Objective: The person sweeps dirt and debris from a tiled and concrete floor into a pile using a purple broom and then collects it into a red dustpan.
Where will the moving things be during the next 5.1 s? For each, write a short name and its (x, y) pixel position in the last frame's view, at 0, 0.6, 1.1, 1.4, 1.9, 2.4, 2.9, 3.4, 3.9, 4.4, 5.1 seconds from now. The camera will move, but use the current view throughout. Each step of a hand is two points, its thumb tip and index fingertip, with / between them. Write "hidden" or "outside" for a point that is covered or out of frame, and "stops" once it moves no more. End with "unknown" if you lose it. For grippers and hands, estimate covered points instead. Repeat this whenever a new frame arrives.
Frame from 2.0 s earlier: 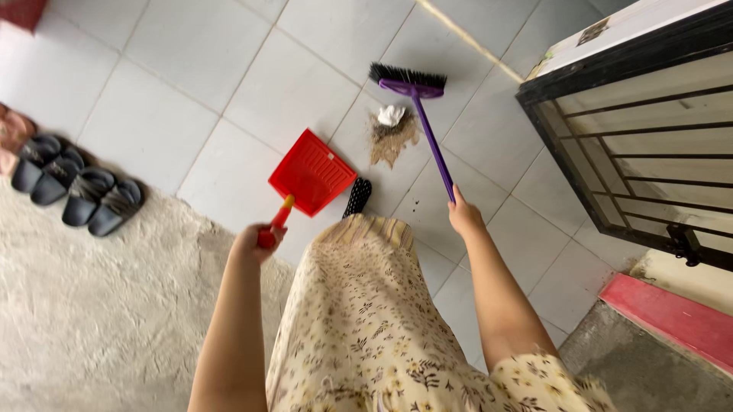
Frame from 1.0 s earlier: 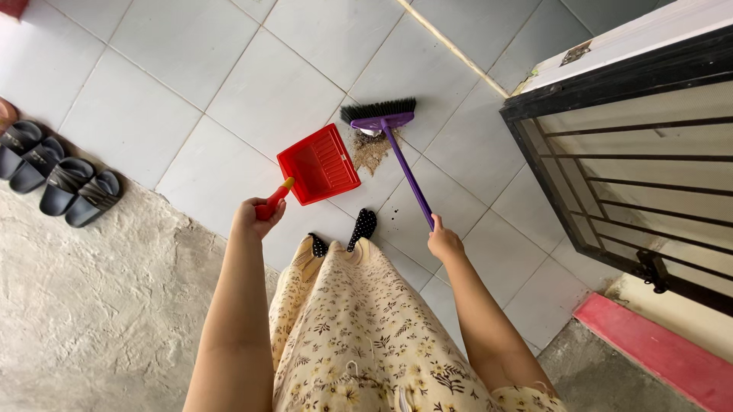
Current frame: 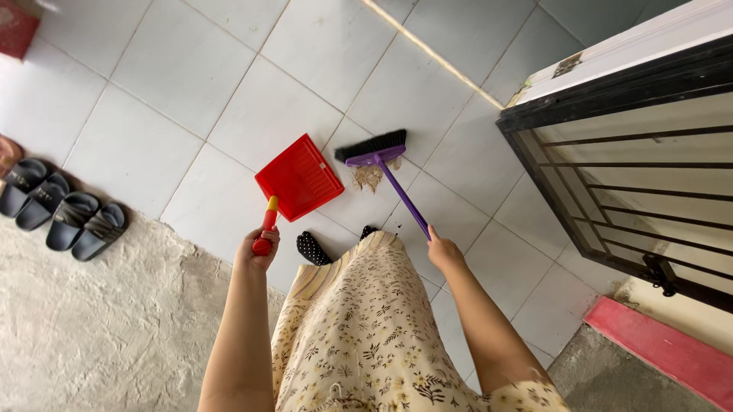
purple broom: (385, 169) (398, 167) (459, 161) (450, 171) (453, 168) (438, 161) (413, 165) (414, 159) (393, 161) (417, 151) (440, 165)
red long-handled dustpan: (298, 181) (314, 180) (317, 184) (316, 182) (315, 180) (318, 176) (317, 176) (315, 180) (319, 175) stops
left hand: (264, 224)/(275, 223) (280, 215)/(289, 218) (280, 204)/(287, 210) (281, 203)/(287, 208) (276, 207)/(283, 213) (275, 206)/(283, 211) (275, 204)/(283, 209) (278, 204)/(284, 211) (279, 197)/(285, 203) (276, 191)/(281, 196) (277, 189)/(282, 195)
right hand: (431, 240)/(432, 222) (443, 249)/(446, 235) (474, 243)/(479, 238) (462, 251)/(473, 242) (462, 251)/(466, 253) (453, 249)/(462, 237) (425, 250)/(435, 237) (441, 249)/(448, 234) (427, 252)/(433, 237) (436, 230)/(443, 216) (454, 257)/(463, 241)

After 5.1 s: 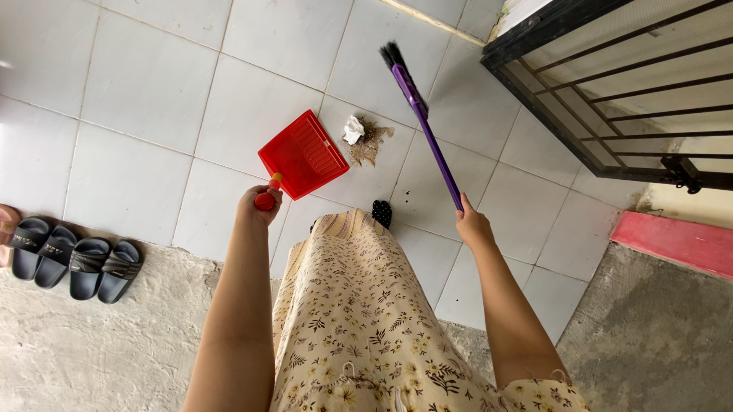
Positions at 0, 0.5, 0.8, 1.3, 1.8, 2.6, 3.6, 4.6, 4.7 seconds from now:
purple broom: (424, 124) (360, 156) (328, 152) (324, 161) (380, 127) (322, 154) (343, 160) (318, 172) (333, 165)
red long-handled dustpan: (301, 158) (301, 158) (296, 157) (295, 161) (286, 165) (281, 169) (285, 164) (292, 159) (296, 159)
crumpled white tissue: (353, 130) (336, 144) (305, 173) (304, 180) (293, 184) (288, 186) (291, 183) stops
left hand: (267, 186)/(274, 191) (265, 188)/(272, 192) (265, 189)/(273, 191) (262, 196)/(270, 198) (239, 200)/(253, 202) (246, 201)/(257, 204) (241, 205)/(253, 208) (256, 173)/(260, 175) (256, 173)/(259, 176)
right hand: (457, 213)/(463, 195) (404, 232)/(408, 217) (396, 242)/(396, 223) (395, 240)/(394, 223) (424, 205)/(422, 183) (380, 222)/(379, 214) (411, 249)/(411, 231) (364, 271)/(368, 251) (375, 266)/(379, 247)

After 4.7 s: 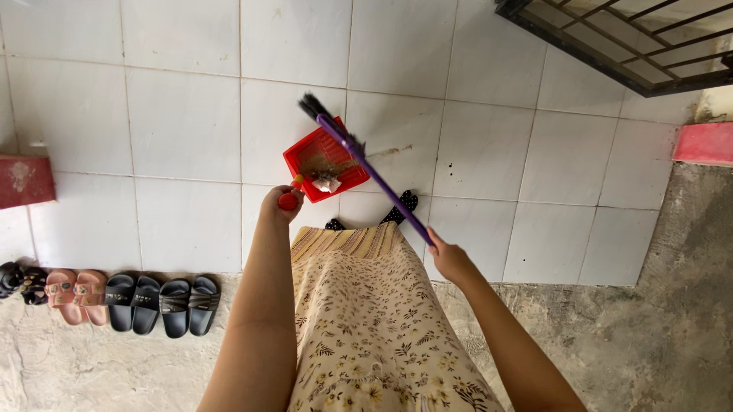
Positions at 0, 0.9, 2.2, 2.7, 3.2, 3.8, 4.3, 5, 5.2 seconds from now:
purple broom: (361, 160) (441, 144) (444, 88) (418, 151) (394, 38) (339, 70) (348, 122) (371, 161) (408, 144)
red long-handled dustpan: (323, 164) (316, 152) (341, 58) (293, 50) (270, 46) (213, 51) (185, 106) (190, 110) (195, 116)
crumpled white tissue: (326, 183) (329, 170) (357, 78) (319, 59) (301, 52) (247, 42) (216, 92) (216, 96) (223, 106)
left hand: (290, 187)/(294, 189) (288, 231)/(290, 237) (311, 235)/(308, 226) (304, 210)/(306, 211) (306, 208)/(306, 209) (303, 201)/(306, 202) (291, 227)/(296, 226) (287, 236)/(291, 234) (286, 240)/(291, 237)
right hand: (427, 249)/(425, 229) (460, 230)/(469, 214) (458, 185)/(467, 166) (452, 228)/(453, 207) (429, 131)/(428, 114) (422, 152)/(413, 132) (427, 169)/(416, 155) (421, 166)/(411, 165) (477, 156)/(458, 151)

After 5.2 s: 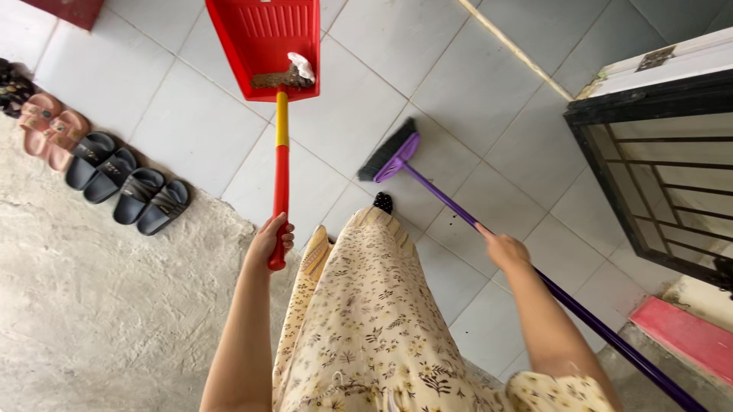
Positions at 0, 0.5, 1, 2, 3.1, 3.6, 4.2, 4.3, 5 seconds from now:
purple broom: (435, 192) (377, 184) (433, 151) (446, 109) (462, 145) (456, 90) (488, 104) (493, 110) (561, 88)
red long-handled dustpan: (271, 59) (264, 48) (311, 60) (365, 42) (326, 41) (320, 9) (388, 5) (393, 8) (400, 18)
crumpled white tissue: (301, 66) (295, 53) (340, 70) (389, 60) (352, 55) (347, 24) (409, 29) (413, 31) (421, 41)
left hand: (283, 213)/(288, 213) (271, 215)/(273, 216) (301, 203)/(304, 206) (314, 191)/(317, 192) (312, 188)/(313, 188) (304, 158)/(304, 163) (332, 144)/(332, 149) (332, 144)/(331, 149) (340, 152)/(338, 157)
right hand: (488, 240)/(474, 225) (413, 210)/(397, 197) (473, 222)/(482, 201) (458, 196)/(466, 179) (491, 254)/(492, 230) (474, 130)/(470, 112) (507, 158)/(500, 136) (505, 157)/(502, 140) (530, 199)/(540, 183)

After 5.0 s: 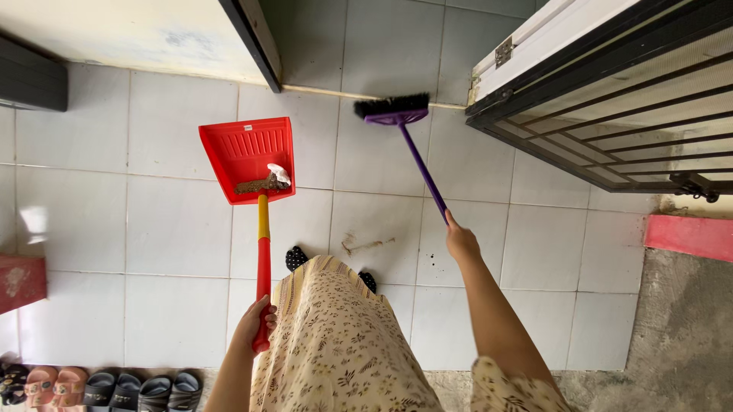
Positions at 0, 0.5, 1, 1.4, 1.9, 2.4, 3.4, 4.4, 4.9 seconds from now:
purple broom: (408, 137) (424, 190) (419, 217) (392, 173) (382, 242) (359, 230) (440, 283) (433, 246) (458, 193)
red long-handled dustpan: (252, 171) (288, 181) (280, 185) (264, 189) (256, 198) (261, 198) (262, 202) (302, 207) (310, 197)
crumpled white tissue: (279, 174) (315, 187) (307, 189) (292, 191) (285, 201) (288, 203) (290, 204) (327, 210) (334, 203)
left hand: (265, 296)/(269, 299) (288, 312)/(291, 315) (284, 318)/(288, 319) (280, 314)/(284, 320) (267, 322)/(271, 327) (259, 328)/(262, 330) (277, 320)/(282, 321) (310, 320)/(312, 326) (314, 317)/(316, 323)
right hand: (448, 229)/(448, 211) (463, 285)/(463, 267) (446, 302)/(447, 282) (433, 265)/(432, 245) (430, 326)/(425, 304) (401, 286)/(393, 269) (490, 317)/(470, 303) (496, 341)/(493, 319) (476, 261)/(484, 244)

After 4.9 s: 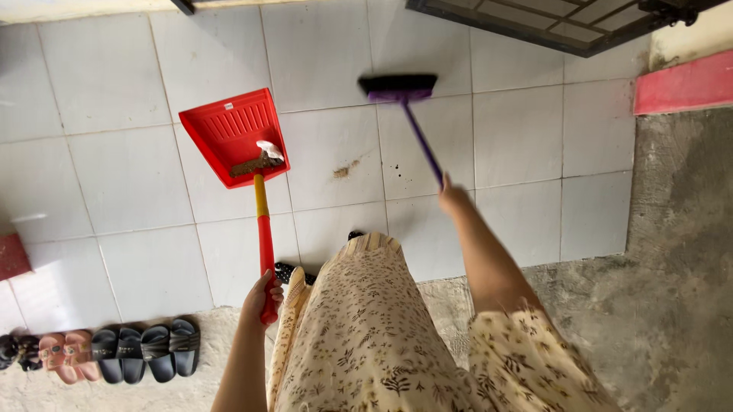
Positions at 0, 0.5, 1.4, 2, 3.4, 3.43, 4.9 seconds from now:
purple broom: (410, 116) (412, 179) (380, 185) (355, 214) (316, 227) (308, 229) (271, 239)
red long-handled dustpan: (239, 148) (252, 144) (263, 176) (269, 208) (257, 213) (256, 214) (229, 221)
crumpled white tissue: (269, 150) (282, 151) (269, 197) (272, 229) (255, 234) (254, 234) (228, 241)
left hand: (269, 271)/(274, 276) (267, 264)/(270, 272) (230, 290)/(232, 290) (230, 290)/(230, 295) (218, 227)/(224, 224) (218, 227)/(224, 224) (193, 244)/(201, 243)
right hand: (437, 188)/(446, 169) (447, 296)/(452, 294) (395, 280)/(406, 260) (384, 310)/(390, 286) (347, 318)/(358, 295) (342, 323)/(353, 299) (313, 320)/(321, 298)

